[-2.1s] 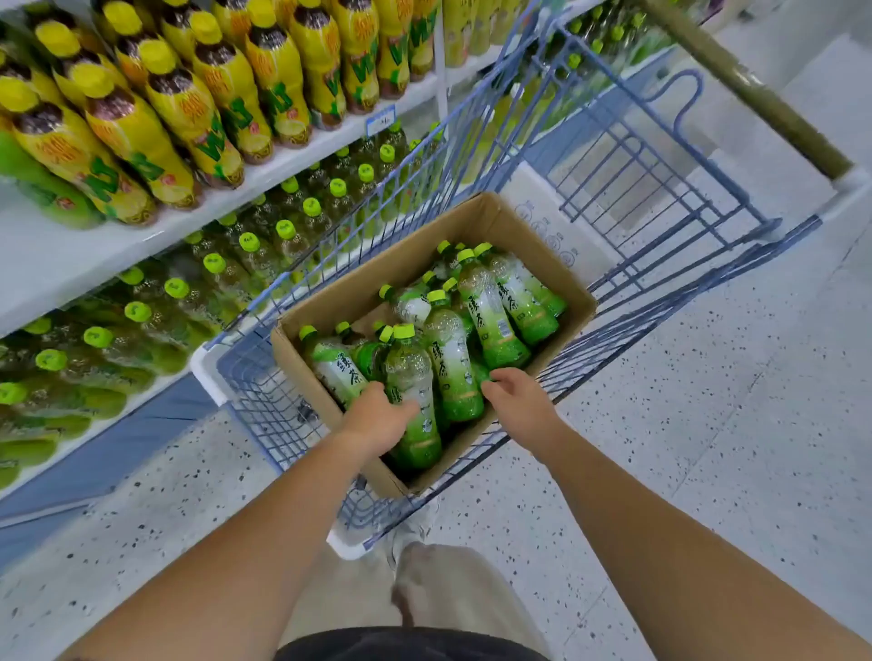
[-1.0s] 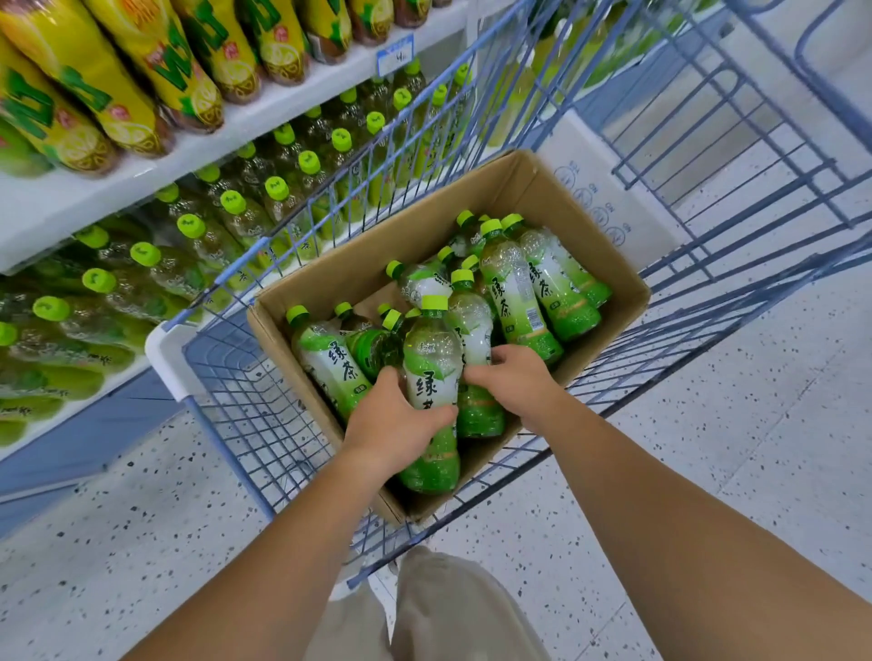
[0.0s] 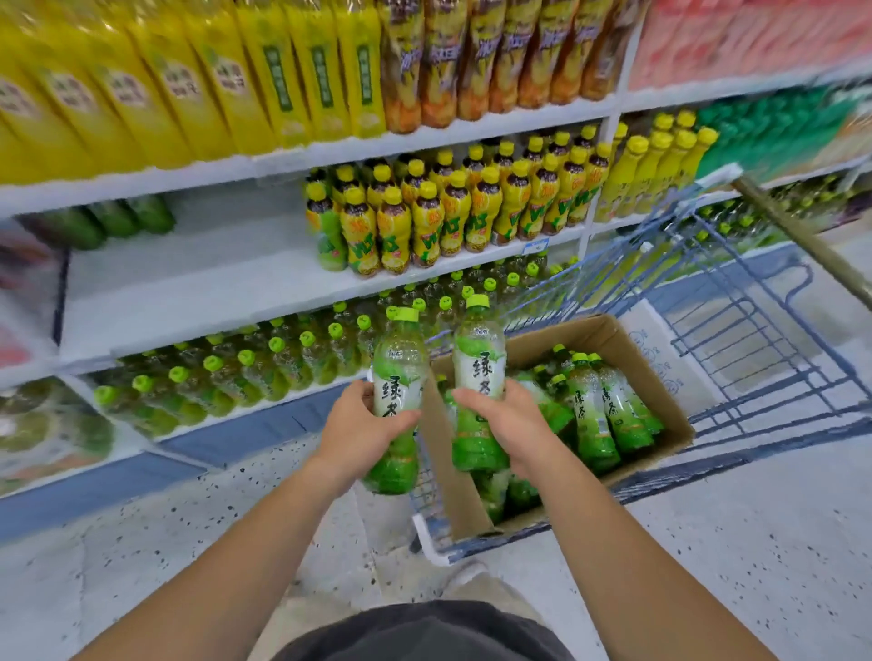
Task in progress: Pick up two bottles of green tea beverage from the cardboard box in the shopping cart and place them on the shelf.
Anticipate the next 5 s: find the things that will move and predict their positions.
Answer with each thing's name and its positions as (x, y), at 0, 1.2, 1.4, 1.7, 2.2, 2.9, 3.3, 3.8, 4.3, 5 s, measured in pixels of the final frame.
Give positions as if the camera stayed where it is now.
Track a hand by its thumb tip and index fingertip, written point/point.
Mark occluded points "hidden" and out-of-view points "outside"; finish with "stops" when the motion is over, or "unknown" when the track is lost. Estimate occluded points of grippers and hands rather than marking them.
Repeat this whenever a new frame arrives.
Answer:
green tea bottle: (398, 399) (120, 287) (133, 269) (152, 267) (163, 263) (169, 204) (166, 189) (165, 182) (163, 184) (151, 208)
green tea bottle: (478, 383) (170, 274) (200, 256) (219, 262) (214, 266) (209, 200) (205, 184) (198, 183) (195, 184) (182, 204)
left hand: (414, 408)/(386, 391) (151, 299)/(133, 287) (163, 280)/(144, 268) (179, 275)/(158, 261) (195, 293)/(175, 275) (196, 232)/(175, 222) (187, 214)/(168, 210) (188, 207)/(171, 208) (177, 212)/(168, 214) (168, 260)/(172, 252)
right hand: (444, 389)/(456, 382) (172, 292)/(186, 282) (198, 273)/(211, 261) (214, 274)/(224, 260) (214, 287)/(223, 266) (212, 220)/(218, 206) (209, 202)/(213, 189) (205, 201)/(208, 197) (206, 200)/(211, 198) (213, 248)/(224, 237)

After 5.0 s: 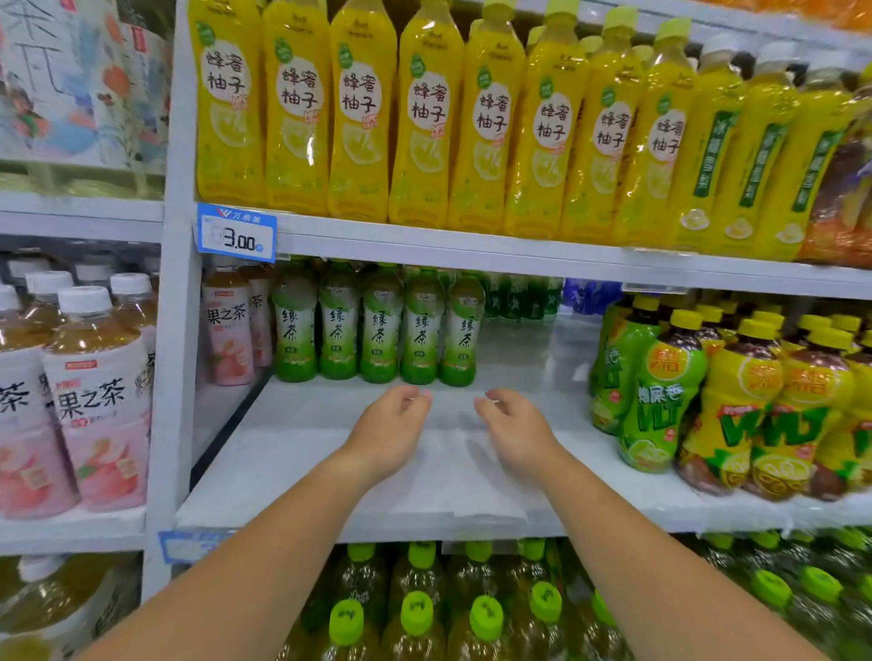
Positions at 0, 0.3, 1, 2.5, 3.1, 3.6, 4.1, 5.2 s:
green tea bottle: hidden hidden hidden hidden hidden hidden outside (500, 357)
green tea bottle: hidden hidden outside outside outside outside outside (627, 422)
left hand: (427, 390)/(422, 391) (420, 409)/(409, 415) (523, 309)/(496, 383) unknown
right hand: (479, 397)/(484, 393) (498, 421)/(496, 427) (770, 442)/(728, 473) unknown

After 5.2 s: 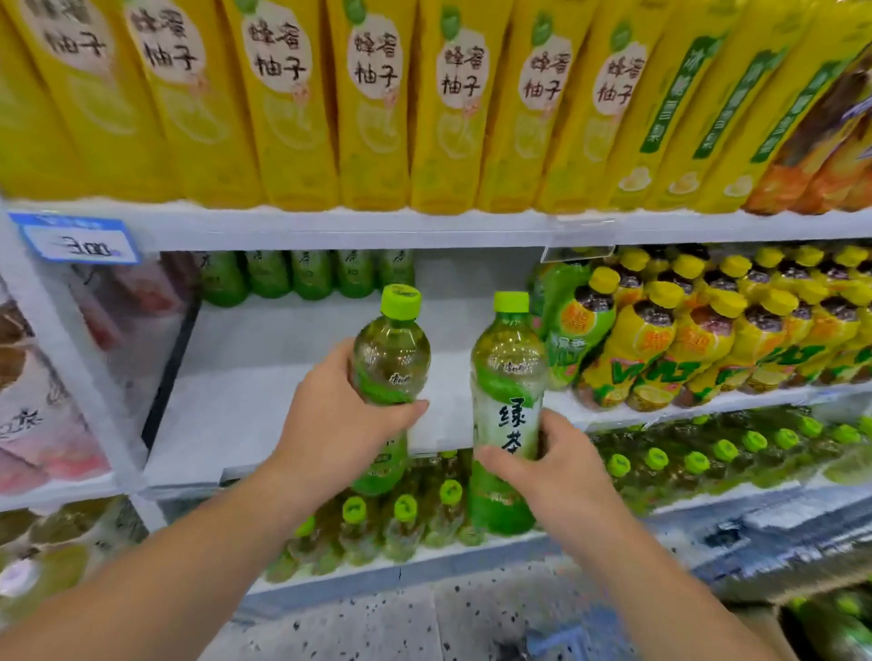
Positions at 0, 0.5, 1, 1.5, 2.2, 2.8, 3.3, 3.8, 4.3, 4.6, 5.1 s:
green tea bottle: (387, 390) (409, 336) (407, 330) (428, 285) (447, 251) (442, 237) (442, 243) (439, 271) stops
green tea bottle: (507, 412) (499, 341) (498, 345) (490, 291) (489, 255) (486, 243) (484, 248) (478, 271) stops
left hand: (428, 400)/(395, 357) (439, 353)/(409, 313) (439, 387)/(408, 339) (439, 339)/(417, 315) (451, 283)/(429, 278) (450, 277)/(428, 274) (449, 277)/(423, 263) (422, 294)/(402, 294) (387, 348)/(384, 362) (379, 438)/(382, 450) outside/(468, 618)
right hand: (478, 447)/(494, 424) (467, 383)/(483, 355) (460, 395)/(487, 364) (460, 339)/(486, 325) (470, 286)/(488, 279) (468, 278)/(483, 267) (469, 275)/(480, 273) (468, 291)/(471, 300) (459, 378)/(463, 377) (499, 469)/(507, 452) outside/(669, 643)

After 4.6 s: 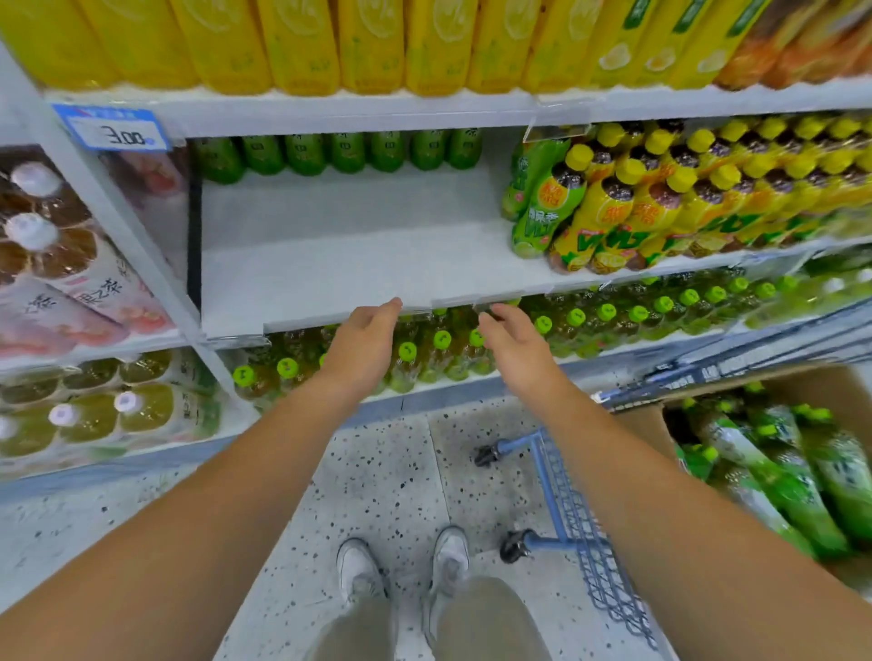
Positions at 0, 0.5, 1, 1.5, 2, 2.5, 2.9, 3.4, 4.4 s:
green tea bottle: (756, 507) (756, 507) (756, 507) (756, 507) (756, 507) (756, 507) (759, 512) (792, 512) (564, 427)
green tea bottle: (838, 470) (838, 470) (838, 470) (838, 470) (838, 470) (838, 470) (847, 481) (839, 498) (636, 421)
left hand: (393, 297)/(394, 308) (484, 413)/(461, 396) (805, 496)/(729, 461) outside/(838, 501) (813, 528)/(805, 532) (783, 514)/(715, 506) (798, 524)/(731, 496) (819, 536)/(776, 483) (587, 442)/(554, 401)
right hand: (483, 319)/(489, 309) (589, 438)/(581, 412) (865, 533)/(828, 497) outside outside (858, 510)/outside (847, 507)/(866, 513) (852, 523)/(847, 516) (633, 465)/(636, 448)

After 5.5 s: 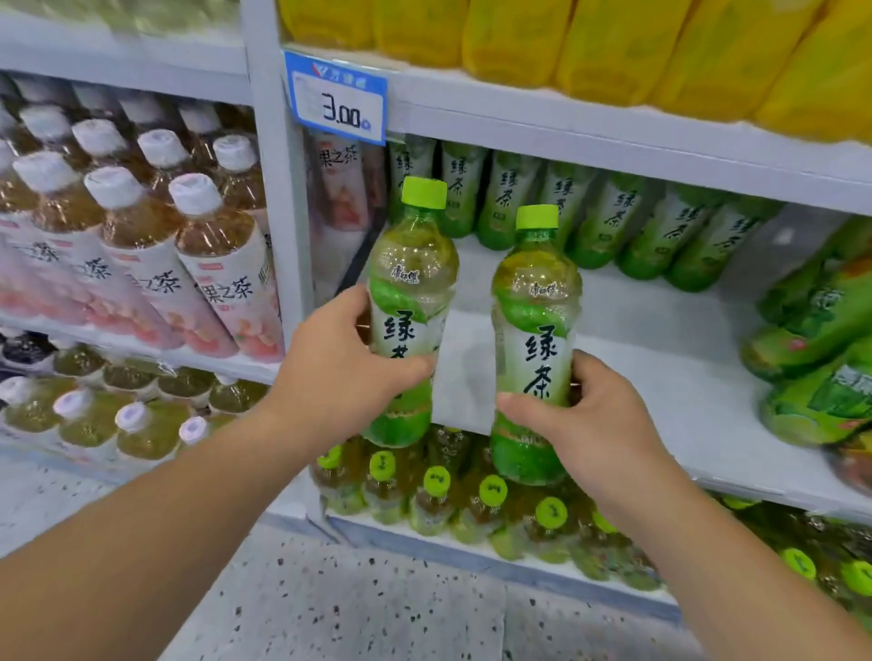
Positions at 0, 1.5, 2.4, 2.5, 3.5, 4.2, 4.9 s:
green tea bottle: (406, 316) (400, 196) (399, 182) (399, 183) (393, 212) stops
green tea bottle: (533, 346) (476, 207) (462, 187) (461, 187) (447, 219) stops
left hand: (437, 363)/(414, 318) (412, 265)/(394, 242) (412, 239)/(391, 231) (411, 239)/(388, 230) (388, 255)/(393, 274) (255, 472)/(296, 470) unknown
right hand: (498, 397)/(518, 368) (447, 269)/(462, 251) (439, 243)/(455, 220) (439, 243)/(455, 221) (462, 268)/(470, 267) (448, 538)/(471, 503) unknown

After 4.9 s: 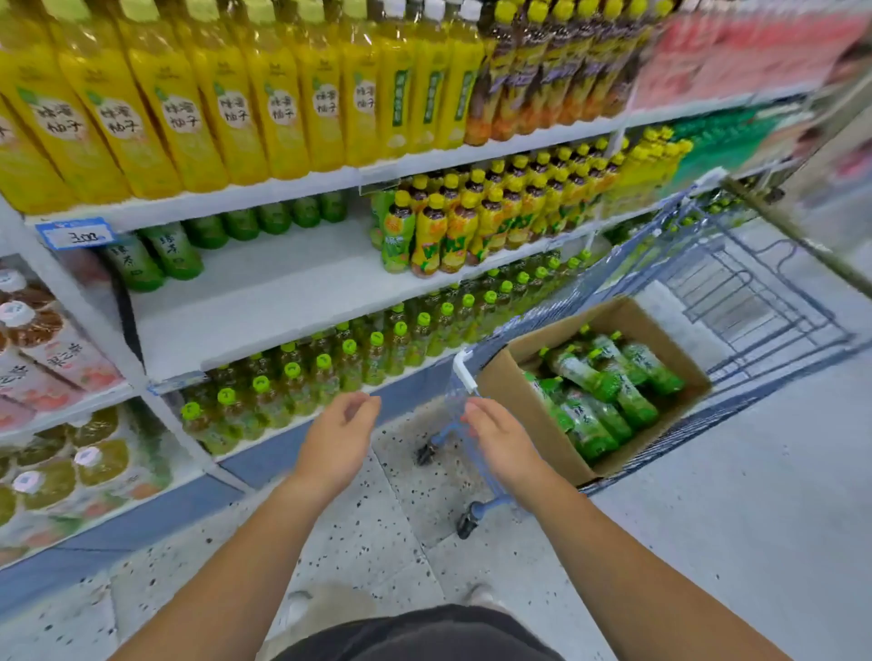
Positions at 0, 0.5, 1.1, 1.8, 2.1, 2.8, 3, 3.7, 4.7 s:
green tea bottle: (582, 373) (582, 373) (582, 373) (586, 371) (587, 373) (596, 369) (596, 361) (506, 357) (245, 324)
green tea bottle: (627, 395) (627, 395) (627, 395) (627, 395) (621, 391) (620, 381) (620, 372) (544, 339) (316, 306)
left hand: (382, 391)/(382, 390) (555, 380)/(549, 387) (602, 363)/(585, 373) (606, 363)/(571, 380) (608, 369)/(582, 380) (611, 378)/(606, 377) (612, 368)/(603, 362) (524, 361)/(511, 354) (276, 337)/(249, 329)
right hand: (473, 404)/(469, 400) (634, 386)/(621, 386) (656, 382)/(653, 384) (632, 398)/(638, 391) (623, 400)/(637, 388) (621, 379)/(626, 382) (624, 371)/(621, 370) (546, 349)/(550, 345) (308, 320)/(317, 309)

